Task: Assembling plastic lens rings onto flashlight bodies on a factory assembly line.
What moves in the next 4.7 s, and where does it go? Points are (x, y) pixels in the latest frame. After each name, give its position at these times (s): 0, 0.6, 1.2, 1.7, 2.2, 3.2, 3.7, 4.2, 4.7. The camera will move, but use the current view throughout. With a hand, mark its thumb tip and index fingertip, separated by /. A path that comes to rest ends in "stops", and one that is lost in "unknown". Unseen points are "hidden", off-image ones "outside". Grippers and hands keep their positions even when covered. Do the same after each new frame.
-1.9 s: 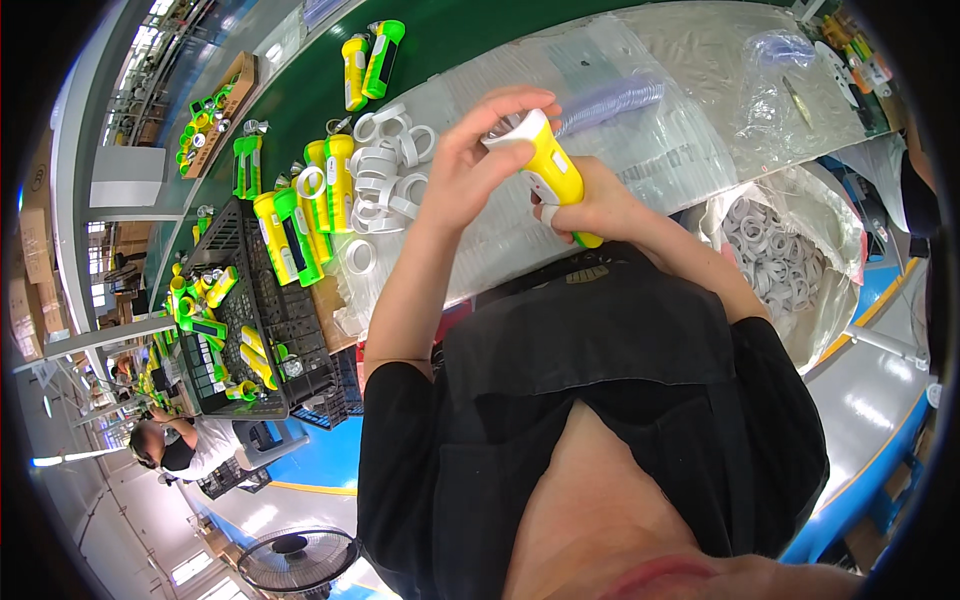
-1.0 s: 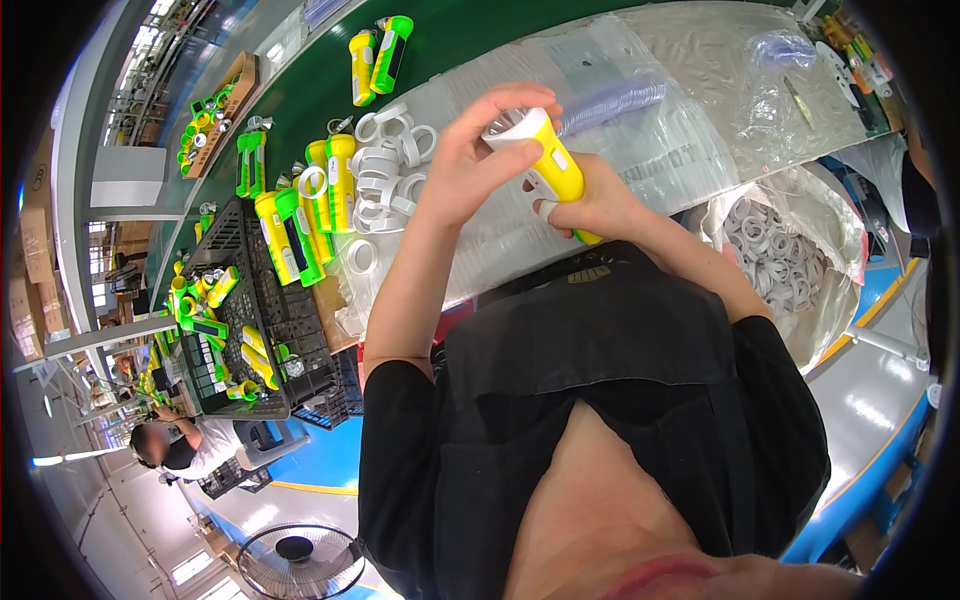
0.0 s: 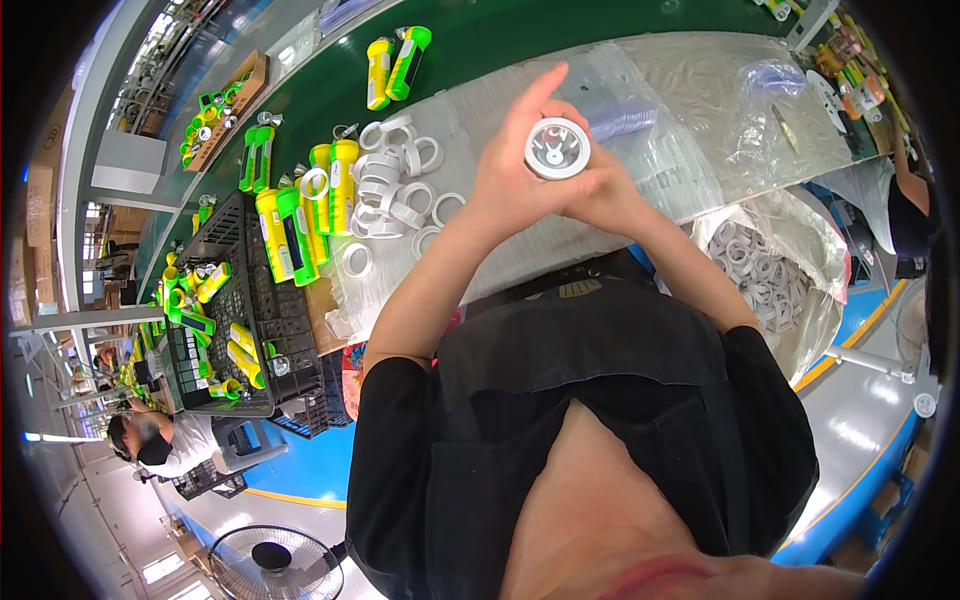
yellow and green flashlight: (558, 156) outside outside hidden hidden hidden hidden hidden hidden
yellow and green flashlight: (408, 63) (423, 47) (550, 129) (542, 238) (585, 213) (530, 222) (539, 184) stops
white plastic ring: (557, 148) outside outside hidden hidden hidden hidden hidden hidden
white plastic ring: (449, 208) (449, 208) (449, 208) (449, 208) (449, 208) (449, 208) (451, 127) (520, 60) (529, 67)
left hand: (600, 178)/(556, 65) (434, 75)/(406, 55) (506, 104)/(498, 92) (520, 183)/(535, 172) (547, 162)/(530, 125) (516, 186)/(512, 142) (465, 137)/(458, 108) (540, 94)/(511, 82) (553, 104)/(531, 88)
right hand: (548, 192)/(542, 139) outside (550, 85)/(524, 89) (516, 205)/(503, 186) (592, 149)/(563, 147) (531, 178)/(513, 158) (530, 153)/(516, 134) (531, 172)/(517, 148) (520, 185)/(507, 154)

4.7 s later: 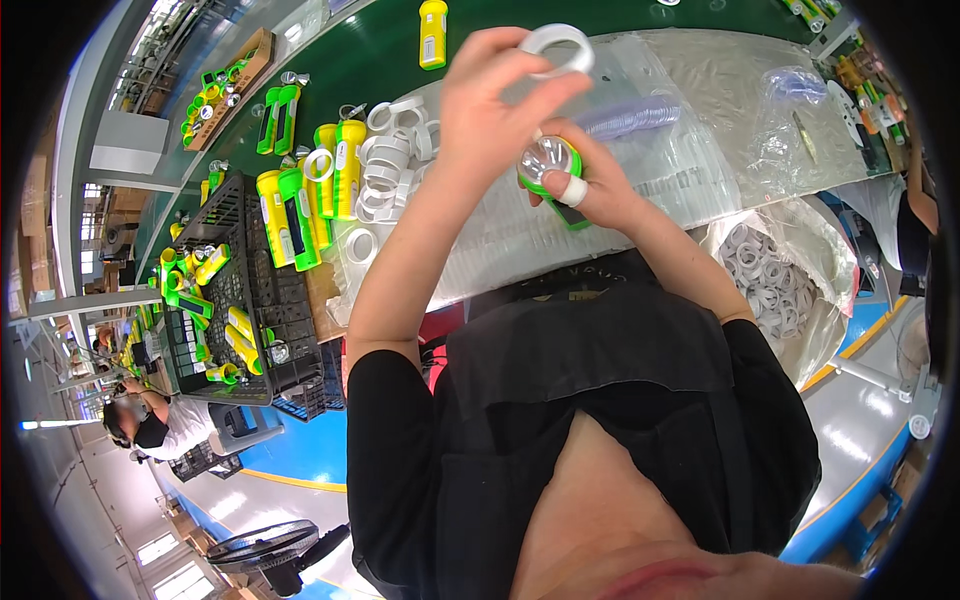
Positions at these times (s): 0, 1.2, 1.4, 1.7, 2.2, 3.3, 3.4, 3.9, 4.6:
yellow and green flashlight: (559, 186) (564, 192) (569, 198) (577, 201) (581, 212) (571, 204) (572, 206) (572, 210) (577, 204)
white plastic ring: (555, 52) (488, 101) (524, 123) (541, 147) (590, 146) (586, 129) (591, 127) (598, 134) (596, 121)
left hand: (575, 93)/(552, 76) (493, 128)/(477, 50) (531, 165)/(516, 134) (547, 188)/(545, 137) (589, 182)/(580, 127) (601, 166)/(592, 129) (604, 163)/(594, 127) (613, 162)/(605, 131) (607, 156)/(597, 122)
right hand: (537, 177)/(523, 143) (539, 170)/(525, 140) (541, 169)/(527, 136) (555, 165)/(536, 123) (612, 158)/(601, 111) (600, 152)/(635, 120) (601, 135)/(638, 107) (614, 150)/(609, 108) (611, 142)/(637, 99)

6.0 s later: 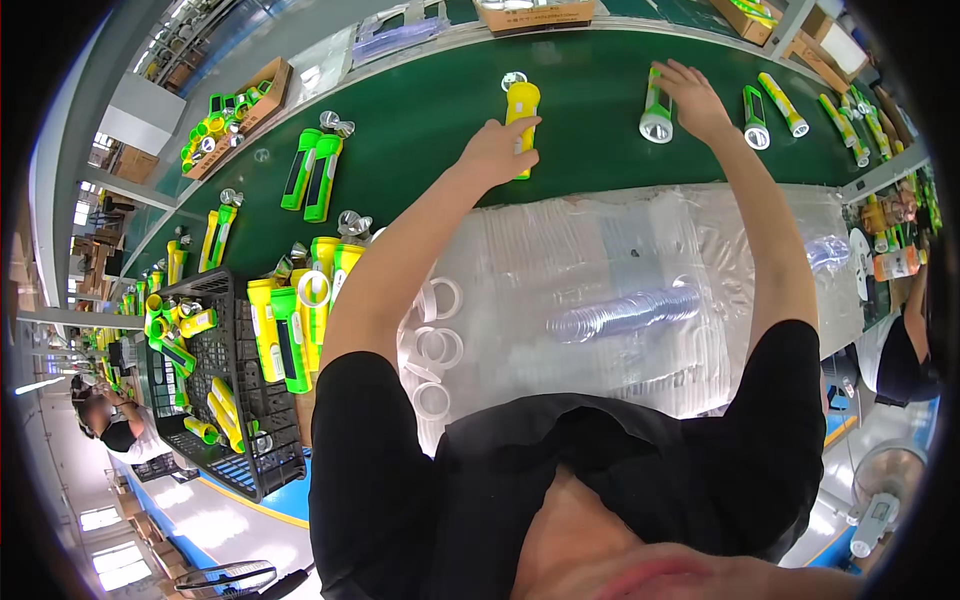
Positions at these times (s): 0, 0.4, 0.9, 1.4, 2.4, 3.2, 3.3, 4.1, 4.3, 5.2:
yellow and green flashlight: (657, 105) (757, 148) stops
yellow and green flashlight: (522, 126) (600, 290) (547, 431) (594, 412) (555, 438) (543, 372) (542, 372) (554, 387) (559, 385) (567, 384)
white plastic ring: (655, 129) (762, 185) stops
white plastic ring: (430, 400) (430, 400) (430, 400) (430, 400) (430, 400) (439, 382) (464, 386) (560, 377) (571, 372) (586, 367)
left hand: (539, 159)/(534, 114) (574, 292)/(561, 229) (529, 377)/(559, 358) (566, 320)/(556, 277) (529, 417)/(560, 383) (459, 387)/(443, 341) (486, 389)/(467, 350) (558, 388)/(554, 351) (577, 382)/(569, 348) (593, 374)/(589, 350)
right hand: (679, 101)/(650, 77) (615, 245)/(584, 224) (539, 414)/(519, 377) (618, 364)/(589, 333) (537, 410)/(525, 384) (531, 355)/(522, 320) (526, 358)/(519, 322) (583, 368)/(589, 329) (601, 365)/(584, 337) (584, 364)/(604, 332)

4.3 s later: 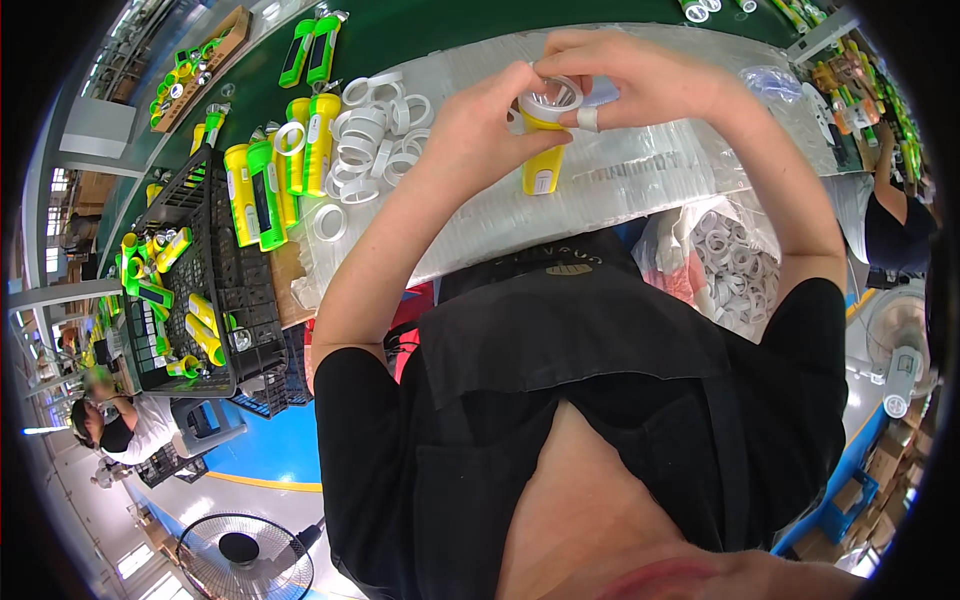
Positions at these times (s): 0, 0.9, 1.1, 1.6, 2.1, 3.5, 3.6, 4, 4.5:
yellow and green flashlight: (545, 147) (552, 150) (556, 147) (515, 23) outside hidden hidden hidden hidden
yellow and green flashlight: (322, 51) (322, 51) (322, 51) (322, 51) (355, 19) (577, 181) (592, 174) (588, 169) (536, 184)
white plastic ring: (550, 99) (564, 94) (579, 100) hidden hidden hidden hidden hidden hidden
left hand: (562, 137)/(544, 93) (575, 129)/(563, 90) (577, 140)/(554, 64) (521, 49)/(505, 9) (378, 42)/(372, 12) (543, 120)/(549, 94) (545, 120)/(532, 84) (540, 128)/(540, 92) (516, 146)/(542, 122)
right hand: (580, 111)/(555, 81) (563, 113)/(574, 81) (571, 109)/(588, 75) outside outside (568, 127)/(543, 124) (590, 120)/(562, 117) (576, 127)/(549, 126) (526, 142)/(505, 138)

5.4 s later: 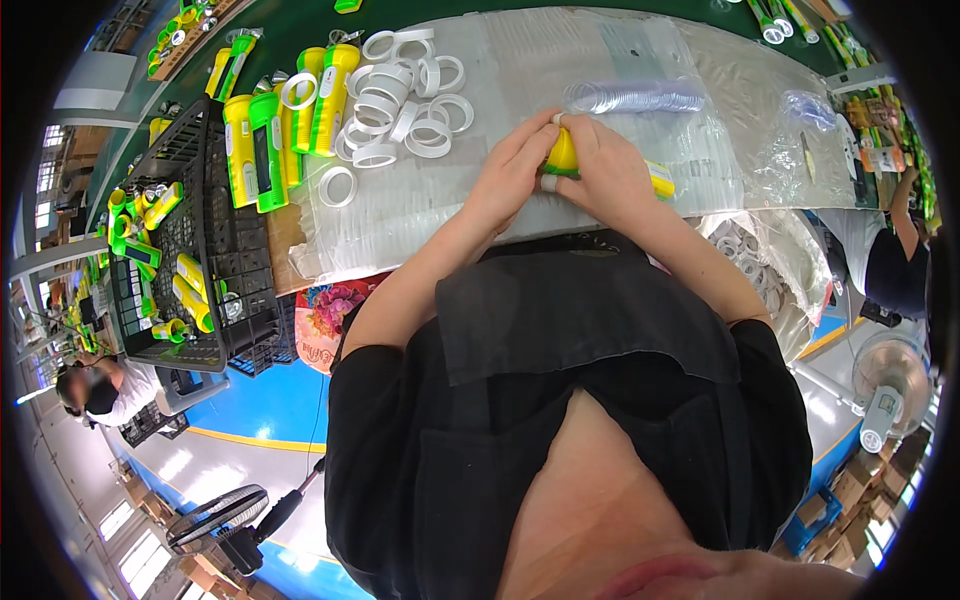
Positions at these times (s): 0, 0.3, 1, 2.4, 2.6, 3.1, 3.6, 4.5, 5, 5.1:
yellow and green flashlight: (600, 162) (597, 158) (596, 154) (630, 155) (614, 177) (609, 199) (639, 191) (625, 192) (607, 201) (606, 200)
left hand: (547, 124)/(558, 109) (544, 123)/(562, 110) (528, 111)/(551, 100) (578, 115)/(579, 94) (578, 100)/(572, 83) (590, 131)/(625, 134) (542, 183)/(548, 138) (593, 158)/(611, 130) (582, 168)/(603, 141) (580, 167)/(598, 137)
right hand: (549, 174)/(563, 118) (551, 170)/(563, 117) (556, 170)/(570, 115) (602, 162)/(631, 105) (585, 156)/(593, 109) (591, 153)/(566, 130) (638, 143)/(602, 124) (612, 164)/(583, 151) (590, 165)/(565, 143) (591, 163)/(563, 139)

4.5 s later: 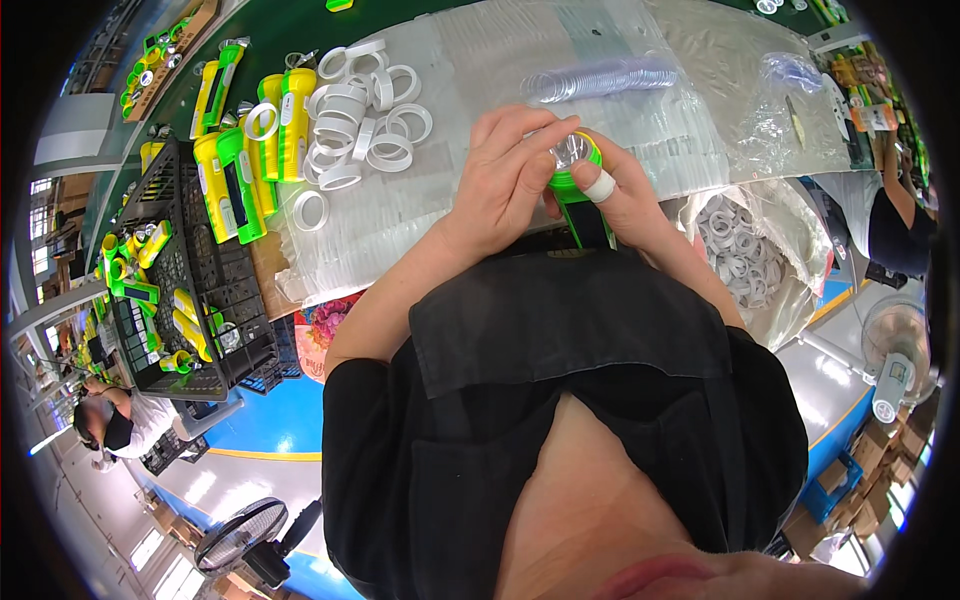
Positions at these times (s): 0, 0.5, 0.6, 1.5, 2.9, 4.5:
yellow and green flashlight: (581, 192) (566, 204) (564, 203) (519, 113) (554, 123) outside
white plastic ring: hidden hidden hidden (420, 34) (569, 77) outside
left hand: (552, 154)/(570, 122) (540, 167)/(562, 135) (539, 166)/(557, 131) (420, 63)/(418, 50) (587, 116)/(565, 68) outside
right hand: (574, 158)/(546, 146) (549, 162)/(525, 141) (549, 161)/(522, 137) (496, 87)/(477, 58) (599, 96)/(571, 54) outside

